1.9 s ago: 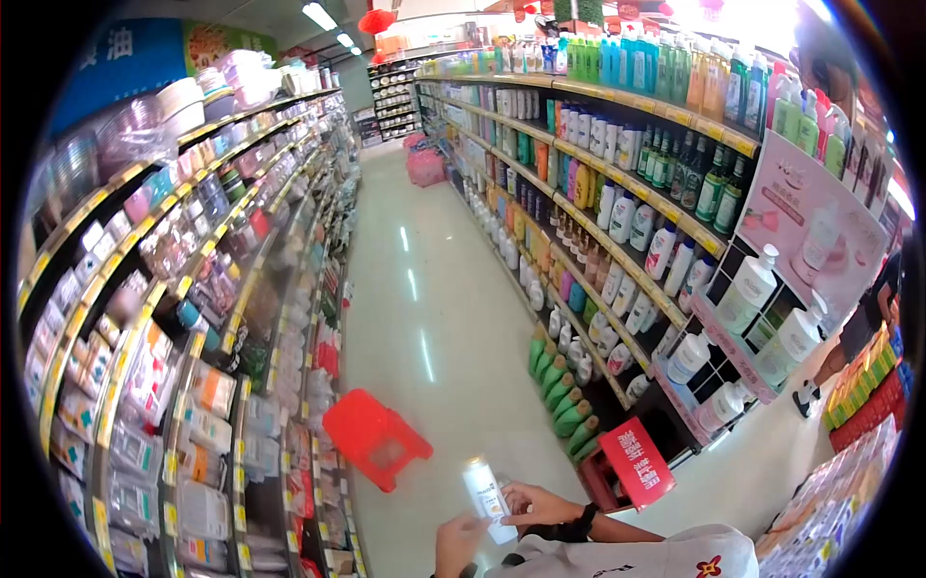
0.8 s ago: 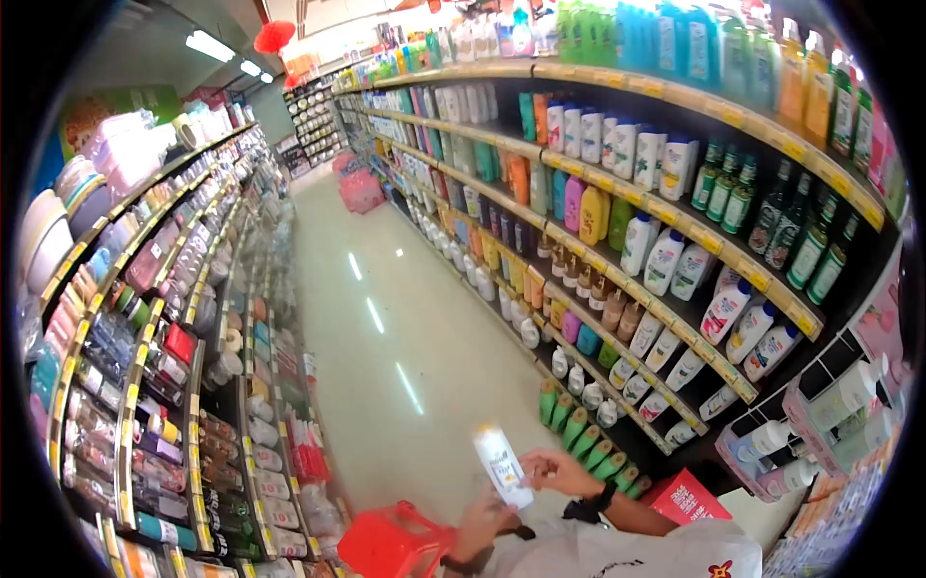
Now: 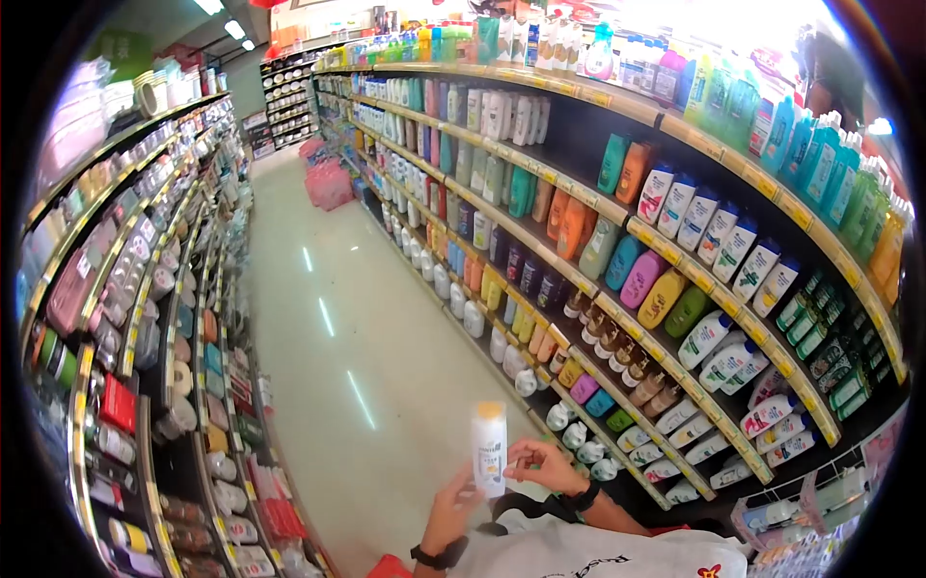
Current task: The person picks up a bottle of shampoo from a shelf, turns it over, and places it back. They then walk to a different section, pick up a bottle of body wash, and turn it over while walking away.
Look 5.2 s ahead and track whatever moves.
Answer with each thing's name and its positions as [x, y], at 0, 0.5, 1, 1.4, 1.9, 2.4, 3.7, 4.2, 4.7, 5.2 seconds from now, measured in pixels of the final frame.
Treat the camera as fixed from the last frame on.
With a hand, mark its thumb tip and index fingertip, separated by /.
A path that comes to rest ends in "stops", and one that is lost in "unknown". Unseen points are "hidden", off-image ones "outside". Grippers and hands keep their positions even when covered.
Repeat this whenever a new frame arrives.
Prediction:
white Pantene shampoo bottle with gold cap: [489, 449] [448, 321] [463, 236] [498, 176] [512, 116] [520, 123] hidden hidden hidden hidden
left hand: [482, 494]/[469, 459] [440, 360]/[431, 336] [455, 266]/[451, 246] [487, 201]/[485, 181] [501, 138]/[498, 118] [508, 143]/[507, 124] [479, 285]/[481, 288] [463, 358]/[470, 360] [447, 408]/[453, 416] [505, 491]/[508, 497]
right hand: [509, 473]/[505, 456] [461, 337]/[459, 325] [471, 253]/[473, 237] [496, 197]/[506, 180] [505, 134]/[516, 121] [509, 135]/[523, 128] [517, 261]/[520, 267] [494, 362]/[493, 362] [488, 420]/[486, 424] [541, 505]/[534, 509]

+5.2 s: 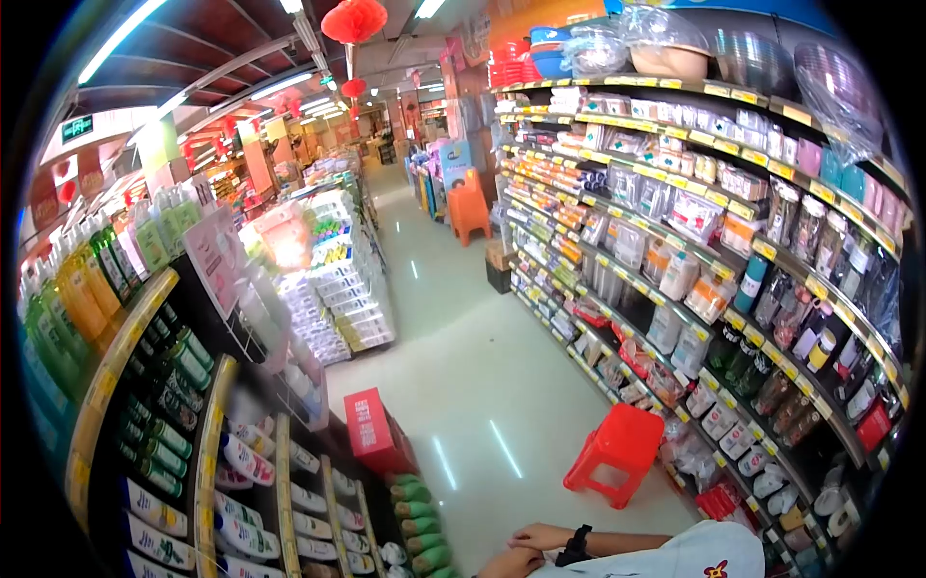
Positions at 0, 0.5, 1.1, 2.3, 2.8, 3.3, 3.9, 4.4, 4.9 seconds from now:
left hand: [546, 563]/[542, 557] [506, 498]/[504, 495] [466, 410]/[465, 413] [405, 305]/[408, 307] [385, 269]/[387, 270] [378, 246]/[380, 249] [347, 248]/[348, 251] [318, 260]/[321, 267] [321, 260]/[325, 266]
right hand: [508, 545]/[511, 544] [485, 509]/[484, 504] [446, 385]/[447, 392] [384, 296]/[384, 304] [367, 263]/[372, 268] [363, 250]/[367, 257] [346, 248]/[346, 254] [326, 255]/[326, 260] [323, 254]/[323, 259]

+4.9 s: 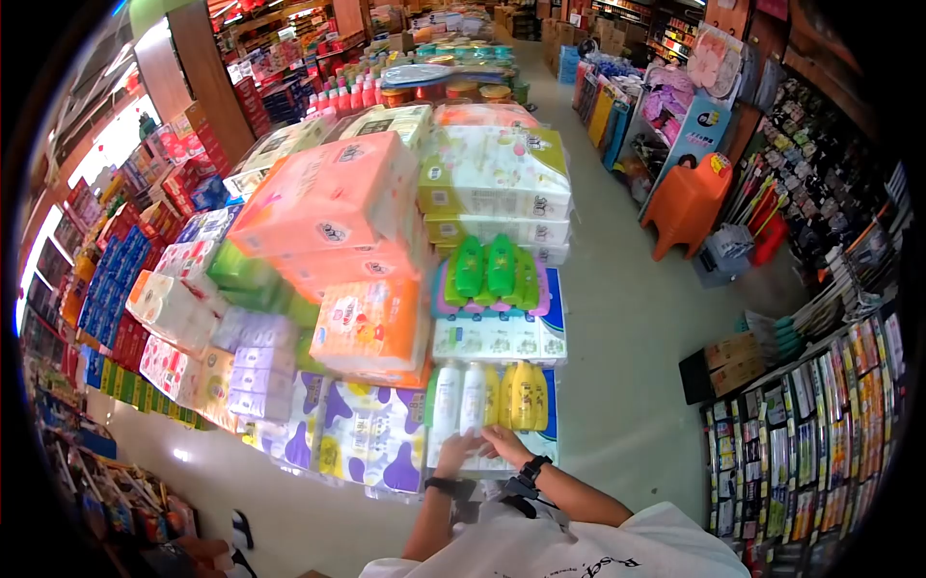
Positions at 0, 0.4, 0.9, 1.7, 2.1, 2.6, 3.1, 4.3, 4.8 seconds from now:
white Pantene shampoo bottle with gold cap: [473, 399] [495, 421] [609, 493] outside outside outside outside hidden hidden
left hand: [469, 429]/[476, 438] [498, 472]/[500, 467] [604, 509]/[606, 499] outside outside outside outside unknown
right hand: [481, 429]/[477, 435] [501, 450]/[497, 447] [608, 512]/[598, 503] outside outside outside unknown

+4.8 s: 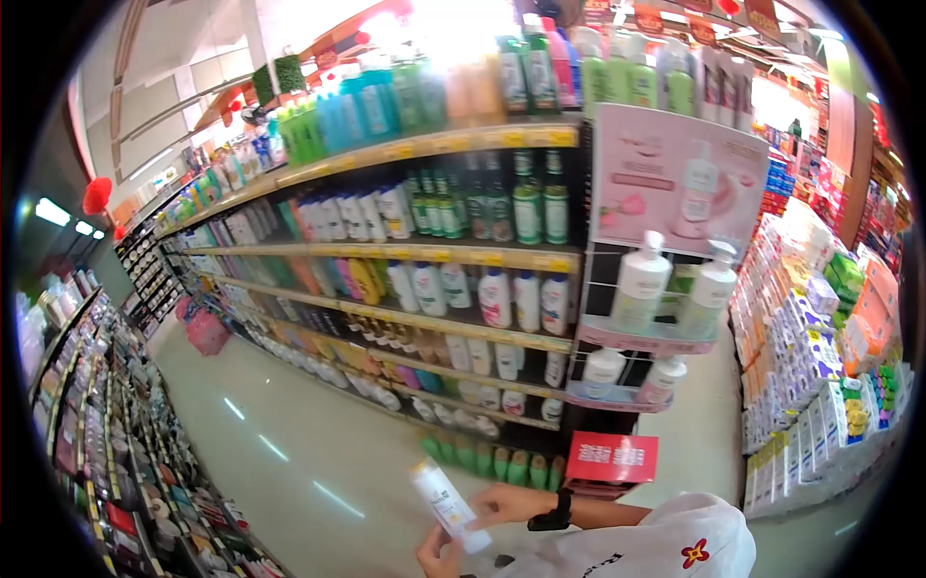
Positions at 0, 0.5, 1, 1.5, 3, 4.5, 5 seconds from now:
white Pantene shampoo bottle with gold cap: [450, 506] [345, 479] [287, 389] [271, 354] [236, 266] [245, 226] [250, 228]
left hand: [451, 538]/[448, 524] [360, 514]/[353, 493] [296, 418]/[286, 398] [275, 376]/[266, 361] [230, 283]/[231, 273] [237, 232]/[244, 225] [246, 225]/[257, 223]
right hand: [471, 530]/[483, 521] [350, 493]/[369, 493] [295, 401]/[298, 397] [276, 365]/[279, 360] [232, 278]/[237, 271] [243, 238]/[248, 230] [244, 237]/[249, 229]

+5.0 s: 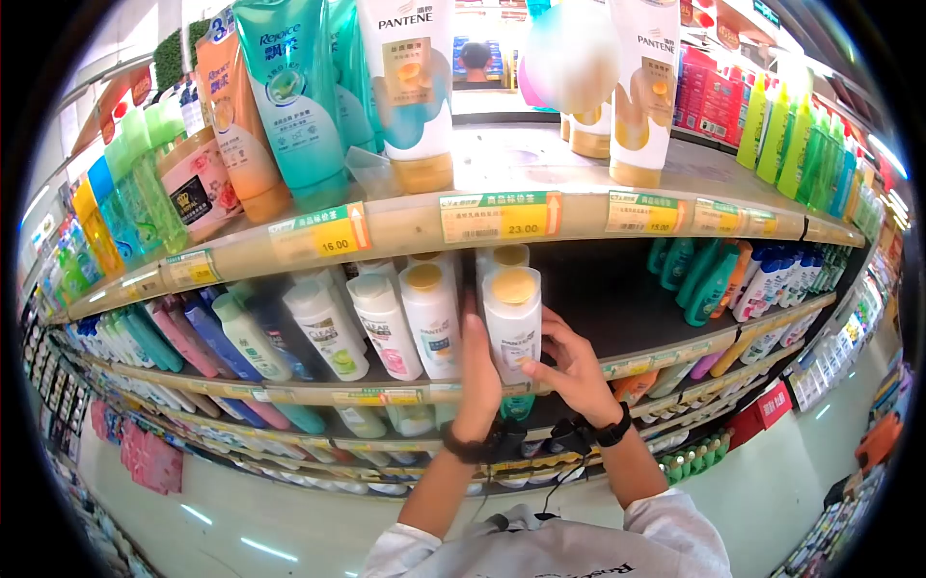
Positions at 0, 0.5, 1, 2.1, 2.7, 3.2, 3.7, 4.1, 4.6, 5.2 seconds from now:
white Pantene shampoo bottle with gold cap: [514, 325] [511, 315] [511, 323] [500, 294] [504, 291] [505, 291] [503, 290] [502, 292] [501, 293] [496, 287]
left hand: [465, 317]/[488, 297] [466, 309]/[516, 301] [462, 315]/[497, 299] [531, 319]/[487, 283] [533, 317]/[497, 286] [531, 320]/[494, 287] [531, 319]/[493, 284] [530, 321]/[493, 287] [532, 323]/[494, 286] [523, 321]/[487, 284]
right hand: [524, 368]/[522, 331] [522, 359]/[520, 325] [519, 369]/[522, 335] [506, 253]/[504, 227] [504, 254]/[506, 228] [511, 270]/[504, 243] [510, 261]/[502, 235] [523, 296]/[504, 264] [520, 269]/[505, 241] [515, 293]/[502, 265]

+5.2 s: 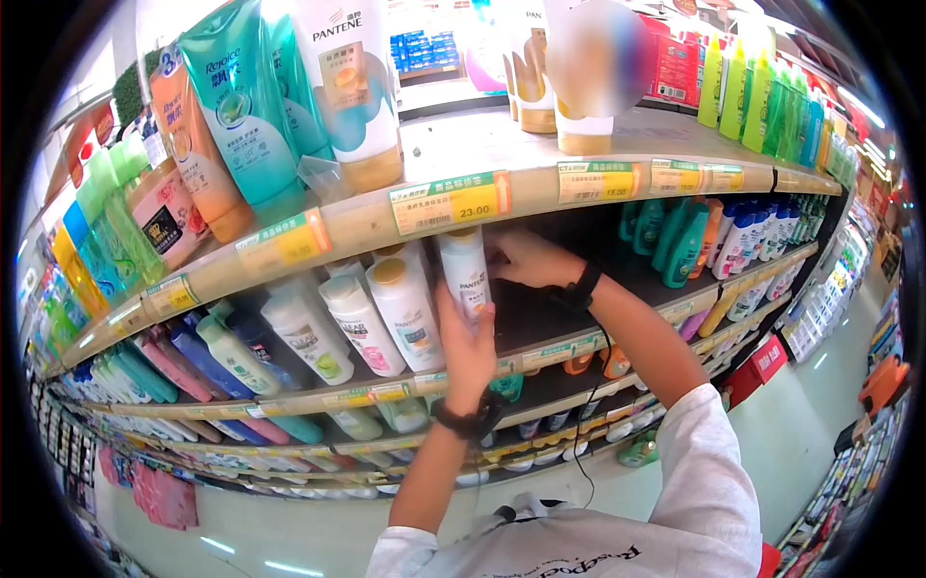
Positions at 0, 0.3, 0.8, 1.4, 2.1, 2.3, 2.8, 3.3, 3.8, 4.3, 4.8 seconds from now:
left hand: [495, 303]/[455, 271] [492, 298]/[448, 266] [497, 302]/[443, 273] [491, 305]/[440, 274] [488, 307]/[439, 273] [490, 313]/[440, 276] [503, 342]/[459, 298] [497, 365]/[467, 321] [503, 506]/[500, 494] [628, 525]/[626, 514] [715, 550]/[713, 542]
right hand: [485, 276]/[469, 251] [486, 269]/[473, 249] [485, 268]/[468, 246] [476, 208]/[475, 189] [486, 202]/[485, 182] [492, 210]/[490, 185] [492, 304]/[492, 278] [488, 321]/[484, 301] [626, 445]/[622, 439] [686, 556]/[681, 556] [709, 559]/[702, 559]

